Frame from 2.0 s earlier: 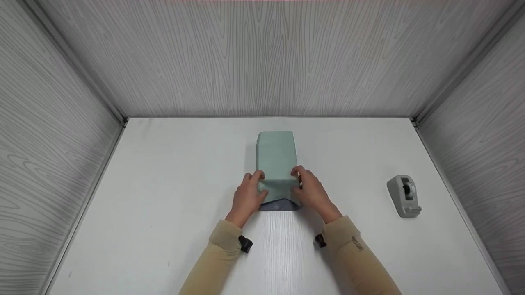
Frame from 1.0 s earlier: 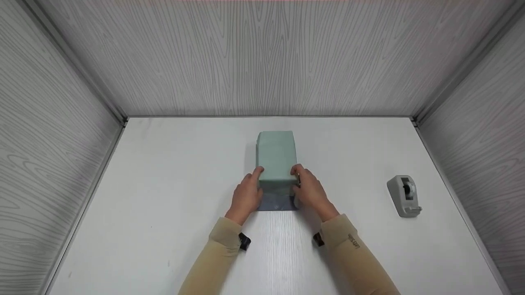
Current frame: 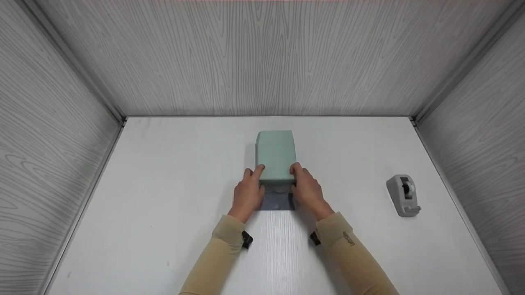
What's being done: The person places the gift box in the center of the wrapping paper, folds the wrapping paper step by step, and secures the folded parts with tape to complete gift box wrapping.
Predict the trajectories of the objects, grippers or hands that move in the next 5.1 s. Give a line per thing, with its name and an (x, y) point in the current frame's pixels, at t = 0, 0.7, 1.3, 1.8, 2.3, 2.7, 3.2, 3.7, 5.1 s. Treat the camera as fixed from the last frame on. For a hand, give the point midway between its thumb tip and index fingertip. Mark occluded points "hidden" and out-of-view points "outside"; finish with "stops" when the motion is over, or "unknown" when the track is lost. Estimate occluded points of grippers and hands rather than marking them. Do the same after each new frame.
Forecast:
right hand: (288, 174) (289, 174) (287, 172) (286, 172) (286, 172) (286, 172) (290, 172) (296, 183) (296, 191)

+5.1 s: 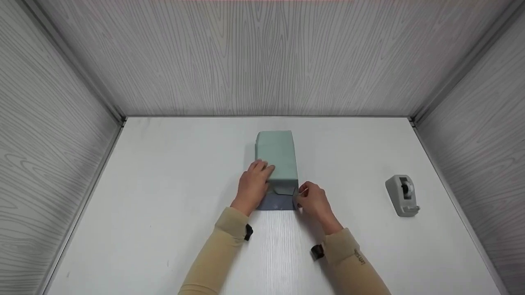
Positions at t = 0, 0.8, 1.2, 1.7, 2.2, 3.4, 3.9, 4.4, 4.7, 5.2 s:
right hand: (296, 191) (287, 190) (285, 188) (284, 191) (286, 193) (275, 210) (269, 218) (281, 203) (277, 209) (273, 210)

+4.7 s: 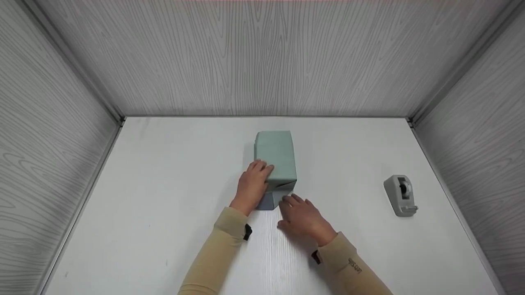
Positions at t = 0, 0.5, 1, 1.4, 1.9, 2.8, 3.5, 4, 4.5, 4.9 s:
left hand: (267, 170) (267, 170) (267, 171) (267, 170) (267, 173) (254, 185) (252, 189) (253, 191) (254, 178) (254, 180)
right hand: (276, 209) (272, 209) (288, 173) (285, 172) stops

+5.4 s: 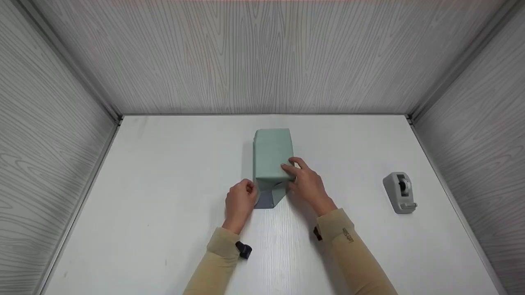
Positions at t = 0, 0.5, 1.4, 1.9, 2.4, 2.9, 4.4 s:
left hand: (251, 185) (251, 189) (252, 195) (262, 194) (262, 195) (263, 196) (273, 196)

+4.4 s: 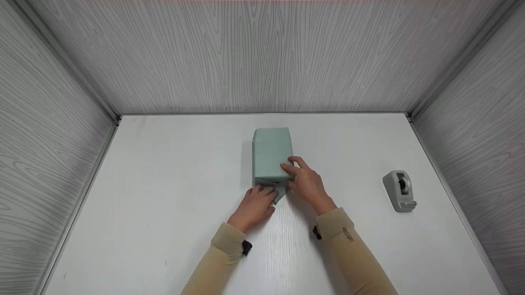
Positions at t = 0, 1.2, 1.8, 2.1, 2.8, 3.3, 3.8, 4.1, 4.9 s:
left hand: (272, 196) (270, 203) (270, 206) (270, 206) (271, 209) (274, 207) (267, 198) (270, 201) (272, 205)

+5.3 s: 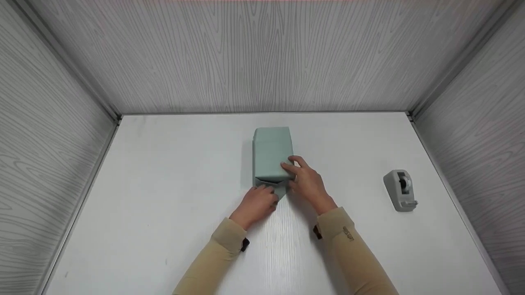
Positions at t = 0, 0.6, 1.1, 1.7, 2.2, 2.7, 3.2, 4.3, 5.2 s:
left hand: (272, 199) (274, 195) (273, 193) (273, 185) (273, 176) (273, 176) (273, 177) (261, 176) (264, 174)

